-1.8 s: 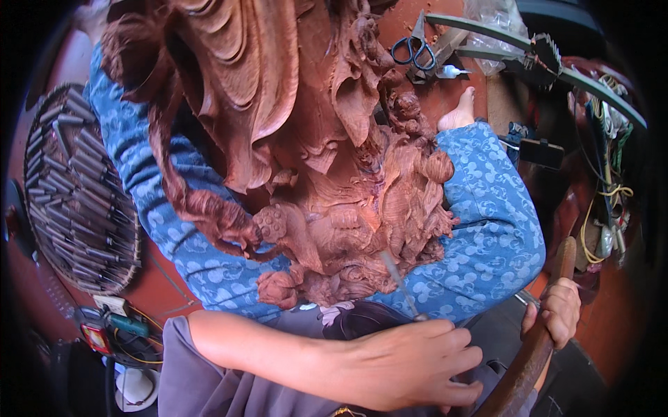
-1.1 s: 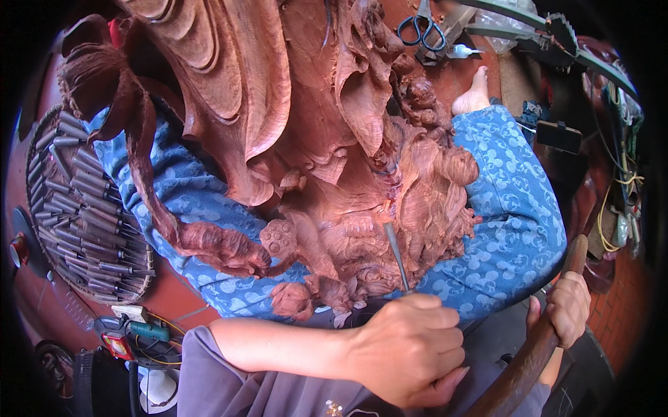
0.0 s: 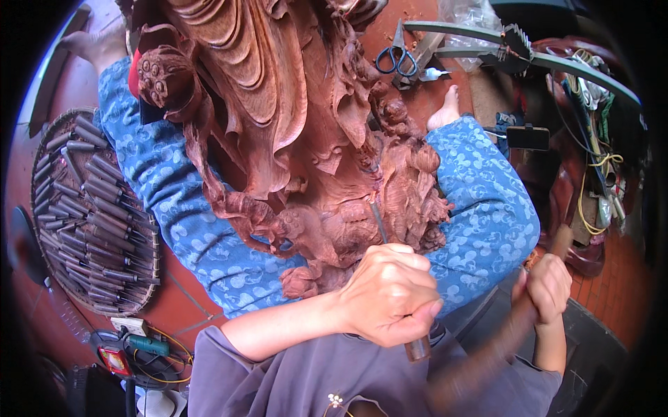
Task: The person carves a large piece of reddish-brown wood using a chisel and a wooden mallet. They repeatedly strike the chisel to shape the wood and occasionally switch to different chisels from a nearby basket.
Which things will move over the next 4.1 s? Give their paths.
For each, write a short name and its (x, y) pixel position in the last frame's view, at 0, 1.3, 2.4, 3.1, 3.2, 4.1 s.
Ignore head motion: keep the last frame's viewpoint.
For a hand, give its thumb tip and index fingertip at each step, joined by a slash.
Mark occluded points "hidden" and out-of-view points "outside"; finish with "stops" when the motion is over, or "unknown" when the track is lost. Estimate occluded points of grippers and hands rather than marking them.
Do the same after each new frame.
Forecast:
wooden mallet: (511, 332) (513, 321) (509, 326) (506, 324) (513, 330) (488, 351)
wooden-handled flat chisel: (391, 261) (408, 269) (406, 260) (398, 260) (396, 262) (379, 263)
left hand: (430, 309)/(405, 309) (458, 316)/(437, 313) (456, 302)/(435, 303) (440, 302)/(417, 305) (436, 303)/(411, 306) (401, 315)/(377, 308)
right hand: (524, 273)/(533, 289) (509, 262)/(528, 273) (507, 263)/(529, 273) (517, 261)/(531, 273) (513, 266)/(529, 278) (498, 291)/(510, 302)

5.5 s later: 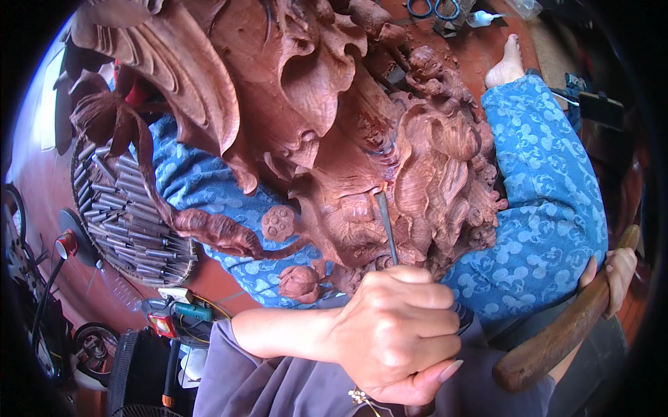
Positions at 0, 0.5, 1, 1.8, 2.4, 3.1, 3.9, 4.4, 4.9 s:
wooden mallet: (569, 325) (573, 313) (564, 345) (507, 398) (530, 407) (526, 382) (505, 376) (496, 382) (510, 380)
wooden-handled flat chisel: (399, 276) (384, 272) (386, 283) (389, 286) (396, 277) (404, 288) (398, 292) (382, 288) (410, 305)
left hand: (447, 368)/(417, 354) (394, 368)/(378, 350) (410, 377)/(386, 352) (416, 362)/(394, 346) (426, 347)/(410, 336) (441, 379)/(411, 359) (400, 380)/(388, 361) (392, 376)/(379, 357) (423, 399)/(403, 374)
right hand: (599, 258)/(615, 272) (599, 249)/(613, 263) (589, 273)/(604, 285) (561, 334)/(570, 361) (570, 333)/(573, 358) (561, 307)/(573, 332) (545, 310)/(554, 336) (538, 311)/(548, 339) (538, 317)/(553, 341)

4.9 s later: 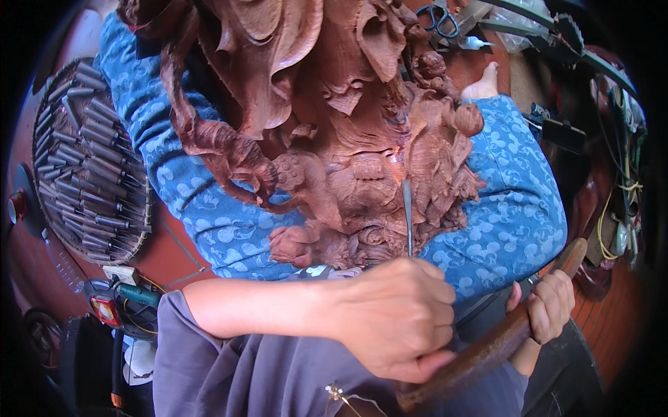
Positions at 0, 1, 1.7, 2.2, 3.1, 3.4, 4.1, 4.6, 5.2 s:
wooden mallet: (501, 339) (602, 211) (608, 209) (605, 200) (602, 198) (599, 188) (601, 175) (594, 181) (584, 169)
wooden-handled flat chisel: (410, 266) (455, 305) (399, 272) (399, 266) (413, 288) (425, 310) (452, 363) (401, 327) (124, 245)
left hand: (434, 359)/(410, 337) (454, 399)/(439, 365) (402, 373)/(399, 342) (397, 368)/(391, 334) (428, 381)/(418, 347) (485, 381)/(474, 354) (439, 387)/(444, 364) (398, 350)/(397, 315) (119, 237)/(114, 244)
right hand: (517, 281)/(535, 298) (571, 212)/(570, 215) (570, 201)/(582, 201) (566, 200)/(579, 197) (570, 195)/(581, 191) (573, 186)/(582, 181) (569, 188)/(581, 184) (562, 194)/(575, 189) (562, 186)/(574, 177)

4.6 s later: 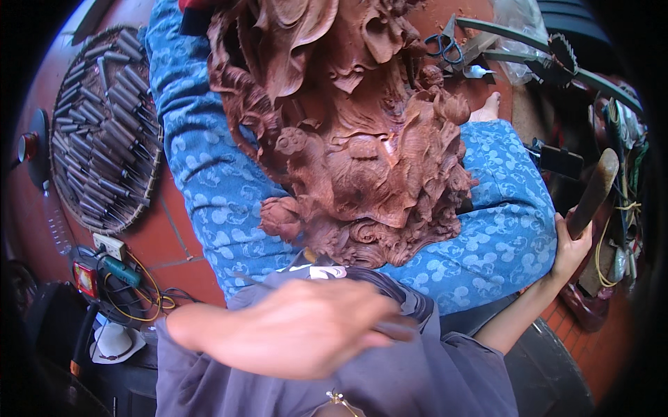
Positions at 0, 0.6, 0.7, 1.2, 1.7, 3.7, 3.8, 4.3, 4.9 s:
wooden mallet: (591, 198) (582, 192) (580, 185) (577, 176) (579, 191) (577, 229) (577, 229) (578, 228) (475, 206)
wooden-handled flat chisel: (388, 323) (119, 217) (124, 214) hidden hidden hidden hidden hidden hidden
left hand: (384, 347)/(385, 311) (117, 207)/(109, 214) (120, 202)/(113, 211) (108, 165)/(97, 172) (141, 145)/(125, 150) (347, 210)/(328, 192) (347, 212)/(329, 193) (349, 204)/(328, 187) (330, 185)/(316, 153)
right hand: (559, 214)/(572, 209) (559, 210)/(571, 202) (561, 205)/(573, 197) (563, 199)/(577, 190) (558, 216)/(574, 201) (562, 225)/(572, 218) (562, 225)/(572, 219) (560, 224)/(571, 217) (574, 232)/(596, 176)

